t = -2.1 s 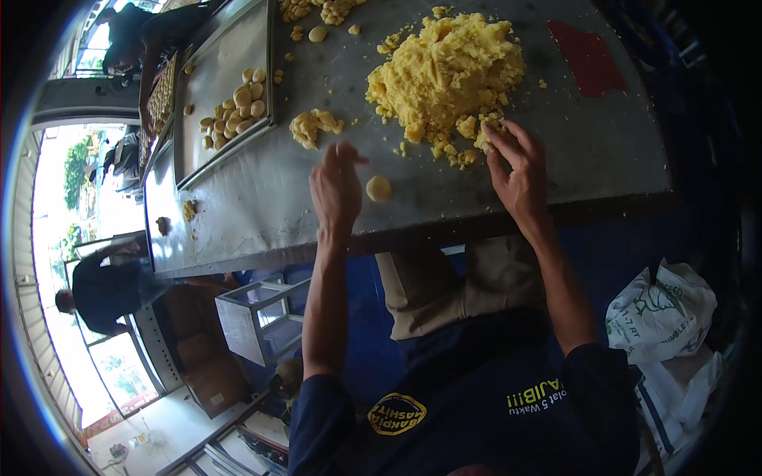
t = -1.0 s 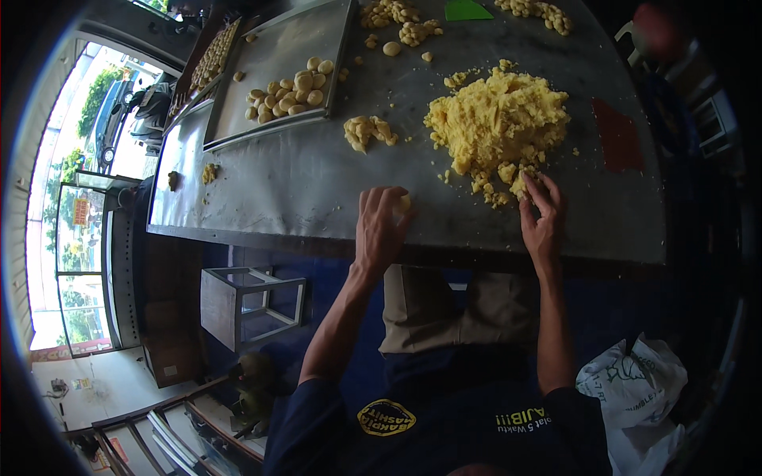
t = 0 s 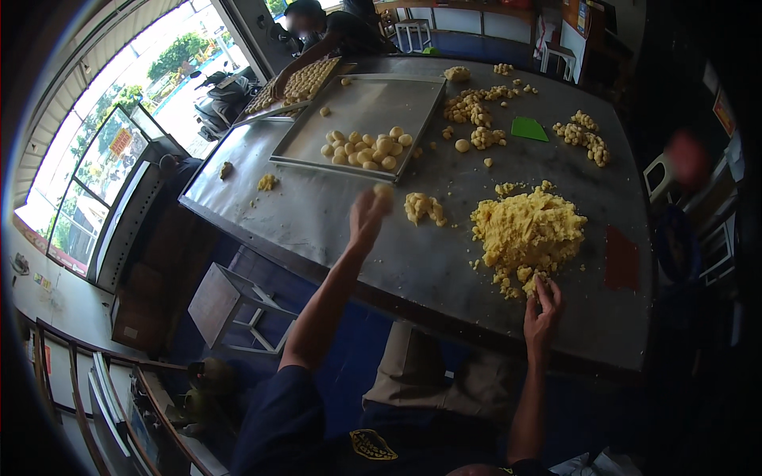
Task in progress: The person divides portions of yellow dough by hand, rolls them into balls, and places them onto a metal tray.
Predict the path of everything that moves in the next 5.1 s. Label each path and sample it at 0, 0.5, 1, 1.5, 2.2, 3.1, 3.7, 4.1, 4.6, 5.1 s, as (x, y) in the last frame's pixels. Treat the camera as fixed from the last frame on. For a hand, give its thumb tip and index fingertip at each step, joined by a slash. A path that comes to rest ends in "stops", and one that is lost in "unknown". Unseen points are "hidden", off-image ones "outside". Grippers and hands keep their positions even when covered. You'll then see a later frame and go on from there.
small dough ball: hidden hidden hidden hidden hidden (436, 281) (455, 278) (479, 274) (461, 296) (448, 289)
stretchy strip of dough: (424, 208) (419, 219) (414, 230) stops
crumbly yellow lump: (532, 284) (530, 284) (543, 282) (543, 288) (543, 284) (542, 292) (549, 300) (490, 278) hidden hidden
left hand: (386, 199)/(390, 200) (440, 210)/(435, 201) (392, 225)/(391, 222) (428, 269)/(429, 265) (456, 259)/(450, 240) (431, 278)/(429, 269) (454, 268)/(455, 270) (479, 279)/(478, 278) (477, 298)/(476, 286) (479, 279)/(477, 288)
right hand: (531, 297)/(538, 277) (529, 296)/(540, 273) (538, 295)/(542, 274) (542, 300)/(555, 276) (545, 297)/(544, 282) (543, 303)/(545, 287) (543, 313)/(549, 290) (484, 295)/(483, 278) (470, 300)/(468, 288) (516, 284)/(521, 264)

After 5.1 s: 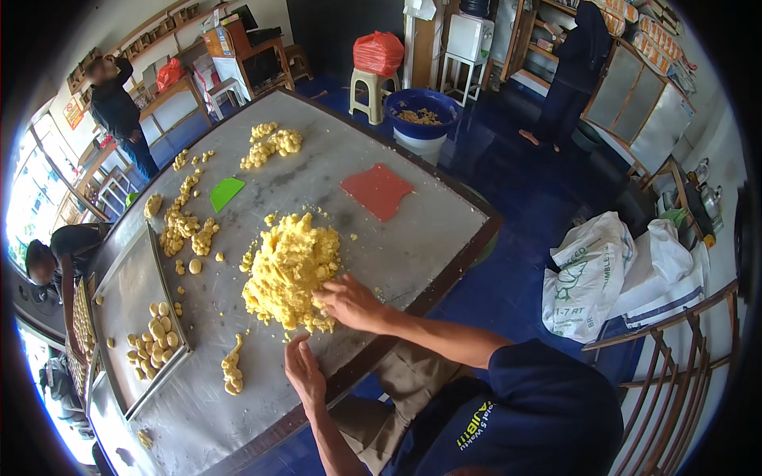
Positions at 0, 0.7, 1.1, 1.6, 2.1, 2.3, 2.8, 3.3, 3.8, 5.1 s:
small dough ball: (296, 372) (281, 380) (256, 373) (226, 363) hidden hidden hidden hidden hidden hidden
crumbly yellow lump: hidden (333, 309) (329, 308) (333, 295) (344, 288) (333, 283) (348, 283) (347, 282) (345, 280) (328, 324)
left hand: (301, 343)/(310, 346) (284, 369)/(281, 365) (262, 343)/(260, 350) (251, 378)/(236, 369) (242, 388)/(233, 388) (229, 374)/(225, 372) (246, 380)/(245, 379) (293, 369)/(285, 371) (276, 343)/(256, 334) (318, 337)/(316, 328)
right hand: (327, 308)/(313, 295) (347, 315)/(333, 301) (348, 314)/(332, 298) (350, 300)/(333, 285) (355, 293)/(341, 279) (350, 286)/(338, 278) (365, 285)/(346, 272) (363, 274)/(342, 264) (361, 278)/(343, 272) (342, 332)/(322, 318)

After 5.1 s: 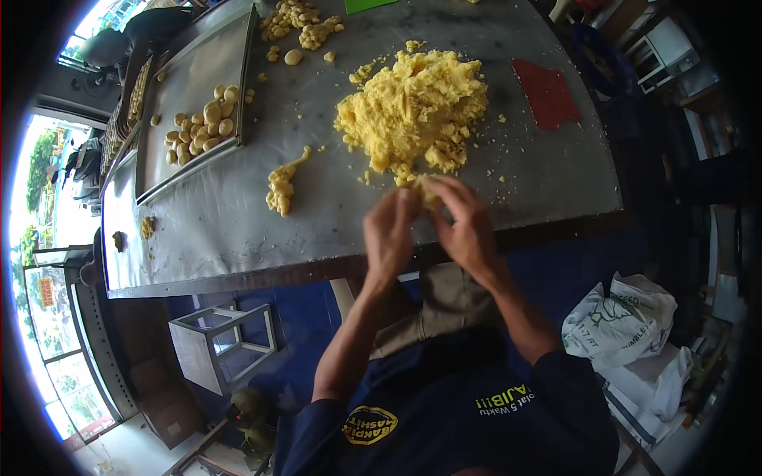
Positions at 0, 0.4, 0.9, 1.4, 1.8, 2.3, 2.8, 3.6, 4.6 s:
small dough ball: (413, 194) (383, 213) (403, 226) (357, 205) (355, 208) (352, 210) (222, 124) hidden hidden
crumbly yellow lump: hidden hidden hidden hidden hidden hidden (450, 164) (446, 162) (440, 150)
left hand: (407, 197)/(408, 185) (404, 213)/(391, 205) (417, 224)/(412, 210) (360, 201)/(370, 195) (350, 203)/(348, 200) (338, 155)/(332, 158) (275, 209)/(262, 185) (265, 185)/(270, 185) (314, 225)/(314, 213)
right hand: (436, 209)/(427, 180) (401, 219)/(387, 201) (408, 215)/(392, 181) (464, 169)/(455, 152) (463, 146)/(458, 128) (459, 145)/(453, 130) (452, 180)/(445, 147) (447, 174)/(442, 157) (446, 171)/(444, 146)

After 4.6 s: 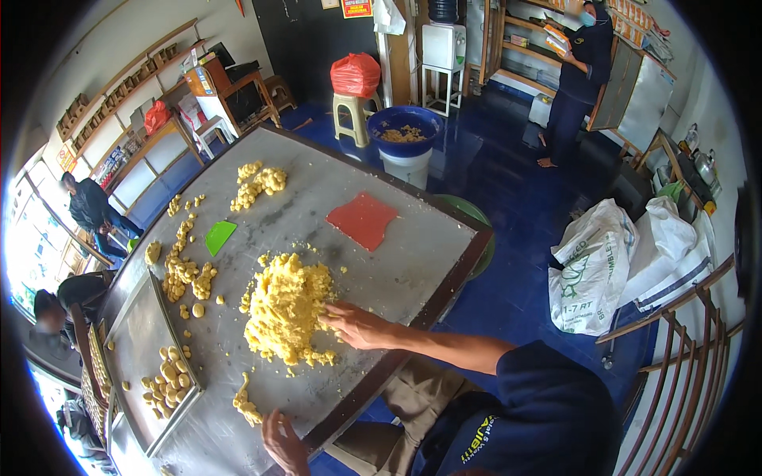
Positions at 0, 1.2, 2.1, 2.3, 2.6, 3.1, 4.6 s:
small dough ball: hidden hidden (305, 378) (312, 357) (313, 376) (323, 372) (297, 394)
crumbly yellow lump: (326, 321) (339, 317) (333, 337) hidden hidden hidden hidden
left hand: (284, 422)/(279, 414) (286, 389)/(275, 386) (294, 378)/(297, 373) (312, 360)/(310, 352) (322, 370)/(312, 371) (335, 371)/(321, 368) (290, 391)/(290, 390)
right hand: (341, 331)/(326, 317) (349, 316)/(338, 310) (346, 339)/(326, 332) (329, 359)/(307, 352) (323, 380)/(304, 377) (323, 373)/(313, 375) (327, 341)/(312, 331)

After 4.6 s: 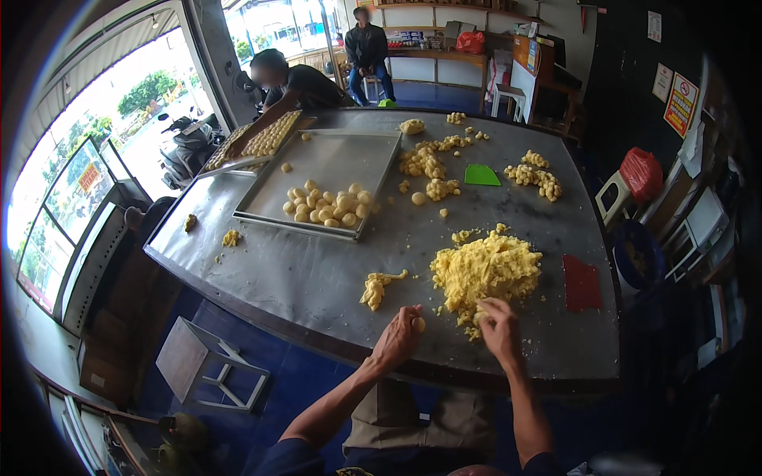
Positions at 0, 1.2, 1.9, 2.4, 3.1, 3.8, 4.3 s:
crumbly yellow lump: (481, 317) (490, 324) (507, 325) (509, 325) (510, 330) (498, 318) (470, 333)
left hand: (419, 317)/(416, 315) (371, 293)/(362, 289) (377, 276)/(379, 274) (423, 311)/(413, 297) (418, 314)/(415, 305) (399, 328)/(394, 324) (395, 324)/(393, 319)
right hand: (479, 321)/(481, 304) (495, 328)/(493, 313) (510, 329)/(506, 316) (508, 332)/(511, 313) (509, 340)/(509, 316) (500, 321)/(494, 313) (476, 340)/(467, 336)

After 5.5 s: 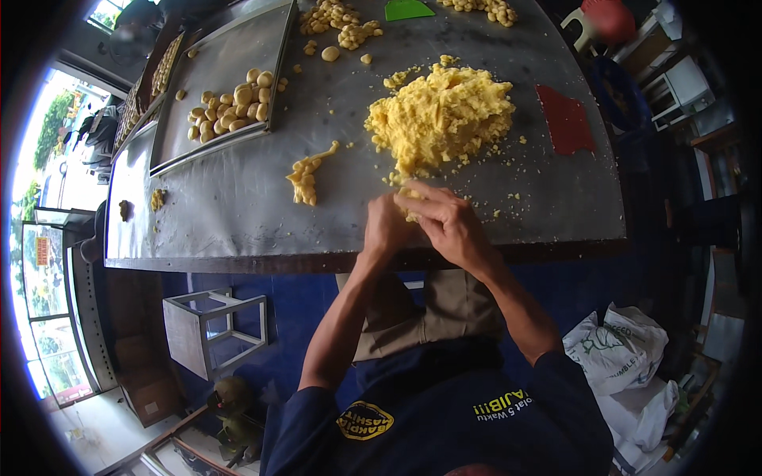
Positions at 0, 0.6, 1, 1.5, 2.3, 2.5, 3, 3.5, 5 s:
small dough ball: (408, 202) (422, 210) (389, 201) (378, 203) (361, 206) (360, 223) (319, 200) (282, 181) hidden
stretchy strip of dough: (306, 175) (306, 175) (306, 175) (306, 175) (306, 175) (306, 175) (328, 154) (324, 177) (321, 189)
left hand: (417, 204)/(409, 195) (434, 221)/(426, 203) (397, 182)/(414, 193) (384, 202)/(382, 198) (342, 163)/(344, 164) (349, 218)/(344, 204) (327, 169)/(332, 153) (272, 176)/(275, 171) (317, 198)/(305, 177)
right hand: (422, 210)/(408, 193) (418, 210)/(416, 183) (487, 179)/(480, 165) (490, 192)/(484, 170) (489, 197)/(484, 189) (490, 196)/(485, 182) (488, 193)/(483, 182) (483, 193)/(477, 184) (471, 116)/(487, 70)

